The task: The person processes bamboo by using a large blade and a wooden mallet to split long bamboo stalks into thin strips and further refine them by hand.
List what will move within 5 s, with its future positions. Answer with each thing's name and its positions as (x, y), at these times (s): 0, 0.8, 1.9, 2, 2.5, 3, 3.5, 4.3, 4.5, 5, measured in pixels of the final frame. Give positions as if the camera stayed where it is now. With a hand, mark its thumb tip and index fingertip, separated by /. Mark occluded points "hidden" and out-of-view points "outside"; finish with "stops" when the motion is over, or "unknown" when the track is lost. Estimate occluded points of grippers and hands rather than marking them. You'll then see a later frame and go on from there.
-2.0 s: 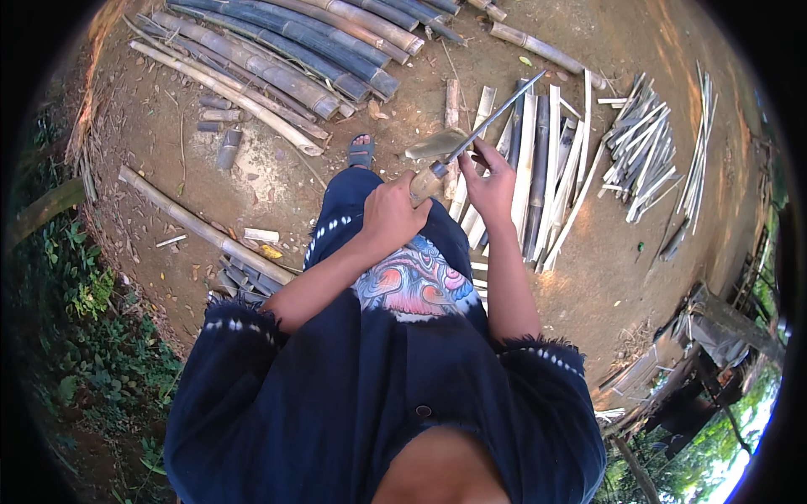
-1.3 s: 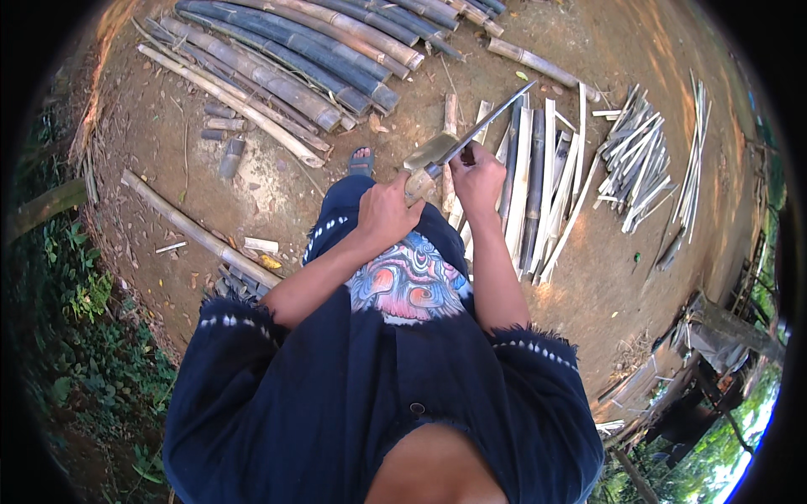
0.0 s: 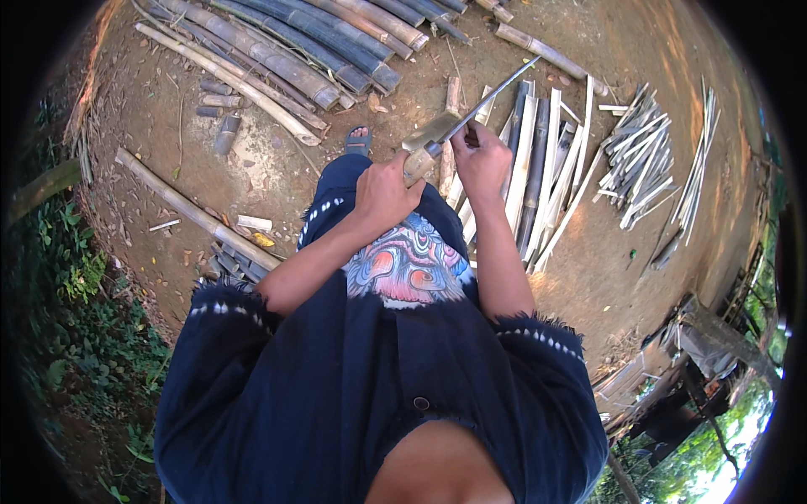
machete with wooden handle: (462, 123) (445, 100) outside (283, 28) (386, 135) (402, 145) (396, 186) (399, 136) (395, 119) (399, 127)
wooden log mallet: (451, 107) (451, 107) (446, 127) (445, 138) (492, 223) (673, 318) (473, 200) (463, 154) (528, 94) (475, 112)
narrow green-grey bamboo slat: (435, 130) (452, 120) (320, 96) (345, 100) (384, 165) (386, 185) (408, 182) (428, 109) (425, 81) (449, 80)
left hand: (420, 181)/(408, 161) (407, 163)/(396, 155) (262, 97)/(246, 95) (276, 114)/(267, 115) (347, 186)/(335, 175) (362, 194)/(353, 176) (373, 209)/(368, 199) (377, 160)/(376, 156) (376, 145)/(376, 140) (381, 149)/(381, 142)
right hand: (460, 127)/(468, 120) (444, 122)/(453, 109) (440, 168)/(457, 169) (443, 177)/(451, 184) (464, 299)/(487, 284) (568, 303)/(624, 311) (471, 259)/(493, 238) (459, 201)/(478, 185) (483, 170)/(505, 158) (454, 161)/(471, 150)

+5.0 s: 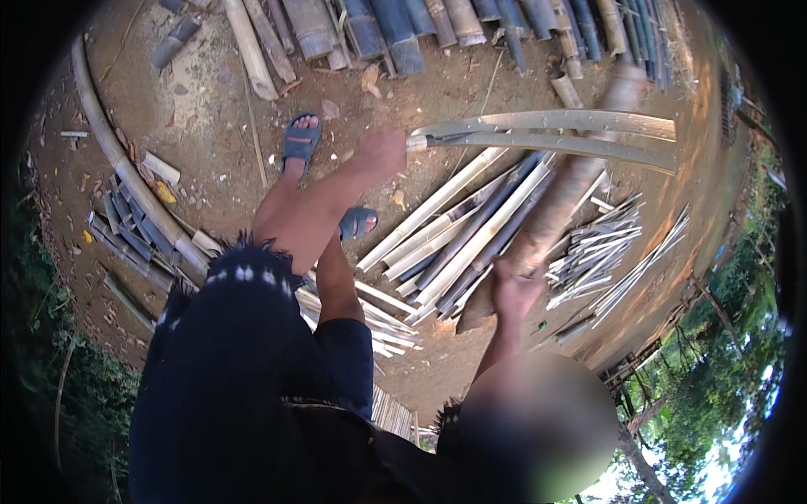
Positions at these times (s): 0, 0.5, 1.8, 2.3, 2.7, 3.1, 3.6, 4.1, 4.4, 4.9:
machete with wooden handle: (439, 140) (433, 149) (412, 132) (392, 141) (381, 149) (372, 138) (364, 143) (373, 154) (346, 153) (352, 132)
wooden log mallet: (561, 202) (509, 189) (534, 213) (502, 211) (458, 192) (420, 182) (401, 163) (445, 193) stops
narrow green-grey bamboo slat: (555, 132) (557, 153) (540, 114) (516, 120) (521, 159) (394, 112) (463, 164) (454, 170) (444, 154) (415, 147)
left hand: (395, 158)/(398, 145) (394, 163)/(392, 156) (376, 148)/(375, 138) (361, 154)/(359, 143) (350, 161)/(349, 152) (341, 158)/(337, 148) (337, 162)/(332, 152) (339, 183)/(332, 181) (316, 202)/(317, 190) (327, 179)/(323, 178)
right hand: (503, 258)/(527, 249) (476, 245)/(498, 242) (450, 224)/(478, 226) (436, 223)/(461, 225) (414, 231)/(437, 230) (403, 225)/(422, 217) (400, 229)/(418, 216) (393, 165)/(386, 174) (397, 149)/(397, 161) (407, 136)/(410, 152)

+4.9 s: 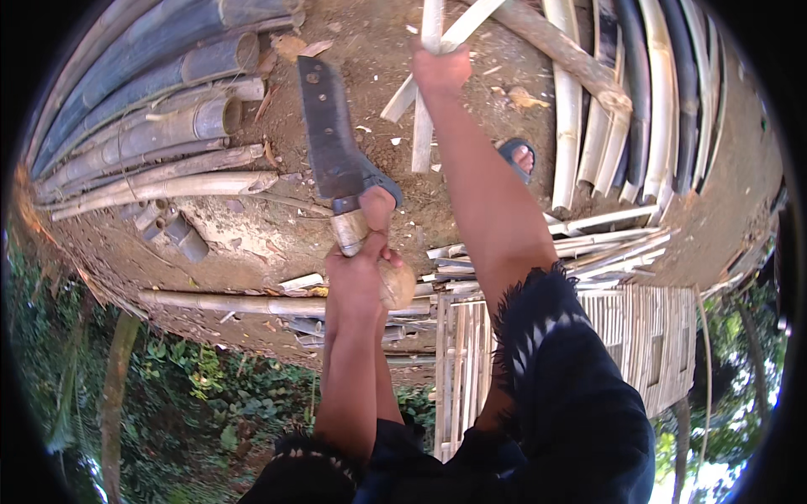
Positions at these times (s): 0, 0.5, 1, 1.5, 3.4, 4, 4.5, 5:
machete with wooden handle: (332, 151) (186, 220) (291, 491) hidden (492, 103) (494, 124) (489, 126) outside
wooden log mallet: (552, 44) (552, 44) (552, 44) (552, 44) (575, 118) (612, 130) stops
narrow green-grey bamboo slat: (448, 31) (658, 170) (618, 348) (621, 351) hidden hidden hidden hidden
wide dark bamboo slat with pale inside: (567, 101) (567, 101) (567, 101) (567, 101) (567, 101) (568, 94) (612, 127) hidden
left hand: (380, 234)/(375, 238) (225, 378)/(213, 369) (263, 482)/(237, 457) unknown
right hand: (410, 42)/(447, 47) (607, 361)/(626, 349) (513, 393)/(508, 388) (523, 335)/(527, 314) (498, 159)/(516, 135) (548, 139)/(553, 140) (566, 179)/(582, 172) (738, 382)/(675, 318)

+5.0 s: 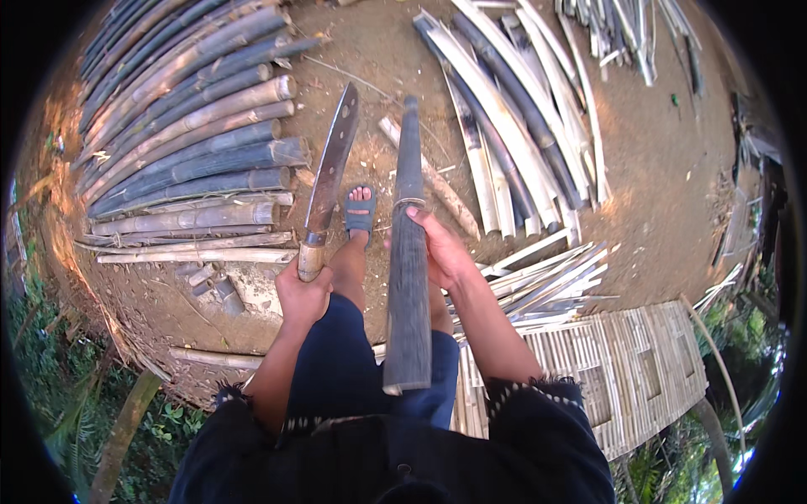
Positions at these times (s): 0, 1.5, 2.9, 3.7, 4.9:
machete with wooden handle: (328, 176) (297, 155) (310, 187) (333, 207) (298, 199)
wide dark bamboo slat with pale inside: (409, 239) (255, 226) (307, 121) (303, 128) (297, 119)
left hand: (327, 267)/(325, 268) (289, 286)/(261, 244) (291, 47)/(306, 73) (282, 56)/(283, 82) (295, 60)/(288, 75)
right hand: (413, 209)/(400, 214) (264, 185)/(297, 194) (313, 322)/(344, 325) (332, 337)/(363, 336) (306, 334)/(338, 331)

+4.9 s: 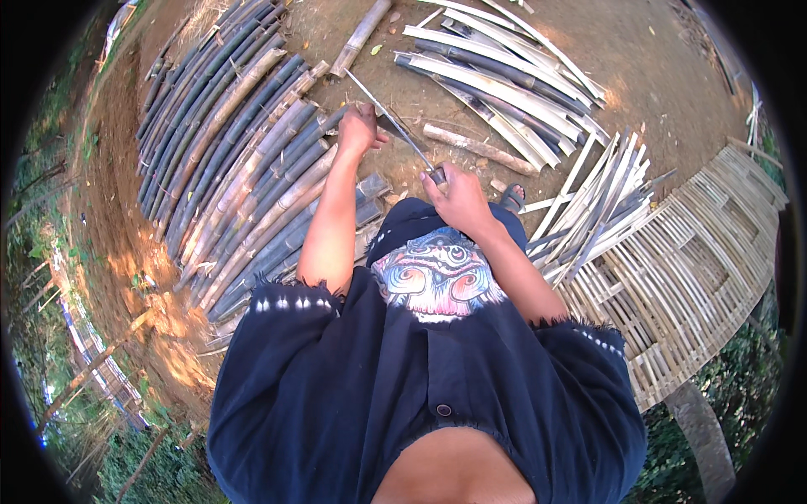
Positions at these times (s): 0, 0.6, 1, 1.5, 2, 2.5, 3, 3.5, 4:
machete with wooden handle: (400, 129) (404, 137) (412, 154) (430, 164) (432, 170) (402, 176) (416, 151) (440, 152) (436, 161)
wide dark bamboo slat with pale inside: (382, 123) (378, 122) (379, 133) (353, 148) (340, 189) (343, 201) (334, 201) (338, 203) (341, 192)
left hand: (368, 103)/(365, 114) (364, 107)/(362, 112) (351, 122)/(354, 125) (286, 158)/(286, 154) (266, 223)/(266, 219) (274, 232)/(274, 229) (257, 247)/(257, 239) (257, 251)/(255, 245) (255, 235)/(255, 229)
right hand: (424, 178)/(439, 183) (430, 180)/(447, 185) (429, 181)/(442, 183) (441, 181)/(451, 182) (443, 186)/(455, 185) (423, 185)/(431, 181) (425, 159)/(435, 165) (439, 164)/(444, 167) (443, 172)/(449, 180)

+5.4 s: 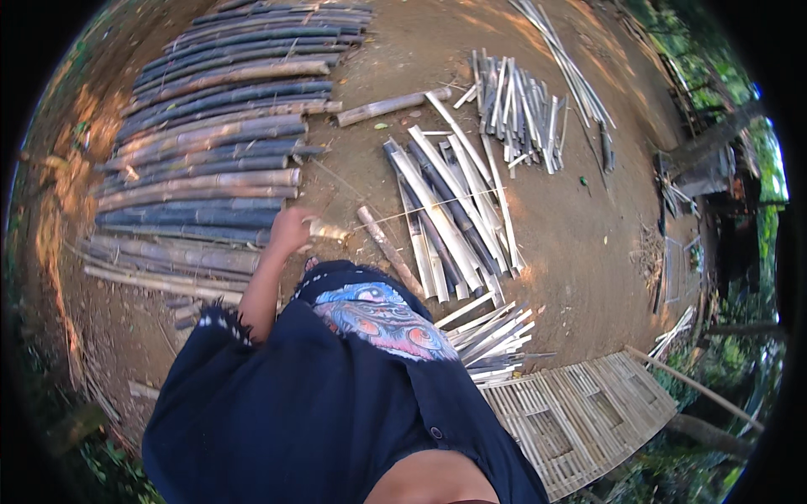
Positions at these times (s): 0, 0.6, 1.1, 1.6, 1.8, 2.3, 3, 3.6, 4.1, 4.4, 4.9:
machete with wooden handle: hidden hidden (434, 341) (405, 379) (412, 344) (325, 254) (298, 245) (301, 238) (297, 237) (311, 238) (306, 232)
wide dark bamboo slat with pale inside: (322, 229) (326, 231) (327, 269) (318, 266) (319, 261) (318, 251) (304, 250) (305, 238) stops
left hand: (302, 225)/(316, 212) (325, 226)/(328, 217) (320, 287)/(326, 273) (315, 285)/(317, 273) (319, 273)/(316, 267) (317, 258)/(313, 251) (303, 252)/(295, 248) (306, 240)/(302, 237) (304, 237)/(305, 232) (310, 233)/(312, 234) (310, 233)/(313, 233)
right hand: (430, 343)/(427, 355) (440, 350)/(441, 362) (419, 375)/(416, 389) (390, 391)/(383, 405) (387, 366)/(385, 374) (312, 300)/(325, 294) (288, 289)/(304, 282) (292, 283)/(306, 286) (290, 284)/(303, 283) (298, 278)/(309, 281) (297, 276)/(309, 278)

